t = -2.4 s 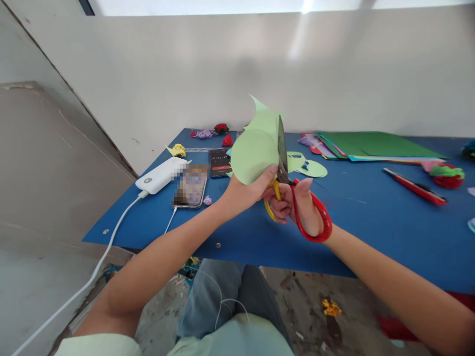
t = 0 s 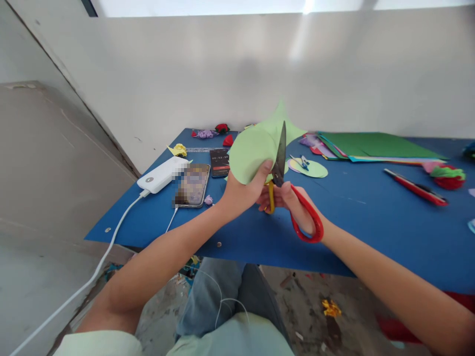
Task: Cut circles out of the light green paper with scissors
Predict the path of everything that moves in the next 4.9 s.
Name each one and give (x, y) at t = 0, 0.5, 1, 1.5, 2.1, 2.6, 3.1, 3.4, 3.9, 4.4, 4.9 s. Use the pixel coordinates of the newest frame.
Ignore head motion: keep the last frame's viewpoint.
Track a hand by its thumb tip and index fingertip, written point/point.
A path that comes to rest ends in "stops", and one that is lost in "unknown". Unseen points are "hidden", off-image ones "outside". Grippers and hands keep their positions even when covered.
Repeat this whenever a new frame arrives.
left hand: (277, 161)/(262, 180) (276, 158)/(263, 179) (279, 159)/(263, 184) (281, 161)/(268, 184) (281, 163)/(266, 187) (285, 166)/(270, 185) (290, 168)/(266, 189) unknown
right hand: (282, 181)/(260, 197) (289, 189)/(257, 195) (304, 180)/(254, 197) (315, 177)/(263, 206) unknown

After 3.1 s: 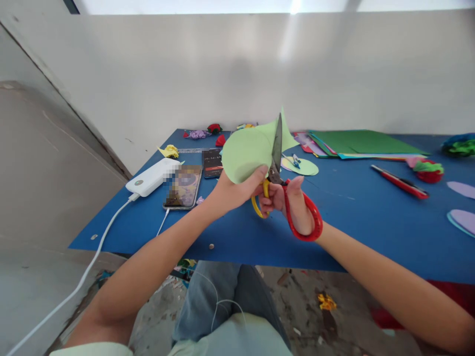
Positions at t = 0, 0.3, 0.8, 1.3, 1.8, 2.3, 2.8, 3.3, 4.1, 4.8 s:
right hand: (298, 171)/(260, 198) (301, 170)/(264, 197) (298, 171)/(261, 201) (303, 176)/(256, 205) (306, 176)/(247, 198) (309, 180)/(241, 196) (298, 170)/(244, 199) (254, 191)/(241, 183) (289, 174)/(252, 197) (305, 174)/(254, 199)

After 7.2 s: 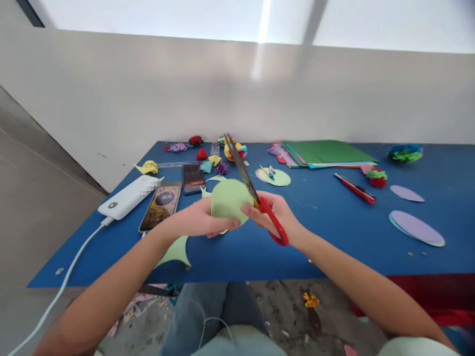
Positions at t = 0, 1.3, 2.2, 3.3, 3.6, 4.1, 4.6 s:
scissors with red and yellow handles: (256, 198) (283, 175) (300, 173) (266, 169) (279, 173) (279, 163) (258, 176)
light green paper sheet: (177, 251) (177, 251) (226, 190) (220, 192) (219, 192) (195, 142) (192, 132)
light green paper circle: (231, 201) (274, 173) stops
left hand: (242, 222)/(231, 224) (261, 183)/(261, 183) (241, 212)/(239, 201) (231, 213)/(232, 200) (231, 215)/(233, 202) (197, 148)/(205, 159) (198, 147)/(201, 157)
right hand: (239, 211)/(249, 211) (278, 176)/(286, 184) (294, 172)/(304, 177) (267, 172)/(271, 173) (282, 178)/(284, 176) (278, 160)/(269, 178) (267, 182)/(255, 196)

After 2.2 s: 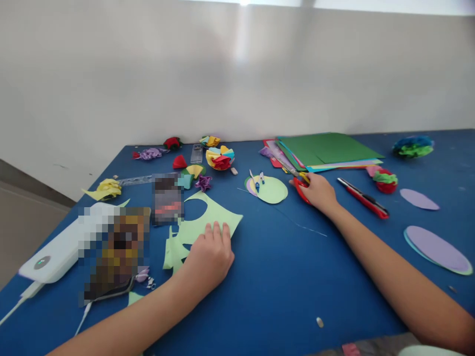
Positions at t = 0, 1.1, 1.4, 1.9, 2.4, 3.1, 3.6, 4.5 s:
scissors with red and yellow handles: (298, 180) (258, 179) (273, 183) (274, 189) (246, 215) (235, 239) (240, 240) (239, 241)
light green paper sheet: (206, 223) (196, 235) (194, 234) (126, 194) (105, 186) (142, 231) (168, 228) hidden
left hand: (229, 246)/(227, 226) (216, 247)/(219, 225) (217, 250)/(220, 228) (155, 177)/(169, 190) (148, 183)/(159, 194) (209, 220)/(218, 222) (215, 217)/(216, 226) unknown
right hand: (292, 181)/(302, 185) (259, 183)/(264, 183) (278, 190)/(280, 187) (273, 189)/(263, 205) (260, 236)/(244, 235) (243, 267)/(224, 252) (247, 244)/(241, 264) (262, 260)/(217, 262)

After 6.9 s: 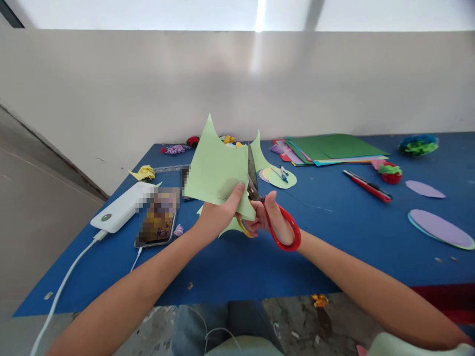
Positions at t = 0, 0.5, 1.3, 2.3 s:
scissors with red and yellow handles: (256, 197) (256, 196) (258, 194) (265, 189)
light green paper sheet: (219, 173) (219, 172) (221, 169) (237, 169)
left hand: (245, 183)/(242, 197) (246, 183)/(243, 199) (247, 184)/(241, 200) (224, 170)/(203, 156)
right hand: (272, 188)/(239, 220) (274, 186)/(240, 220) (274, 184)/(251, 213) (282, 177)/(256, 207)

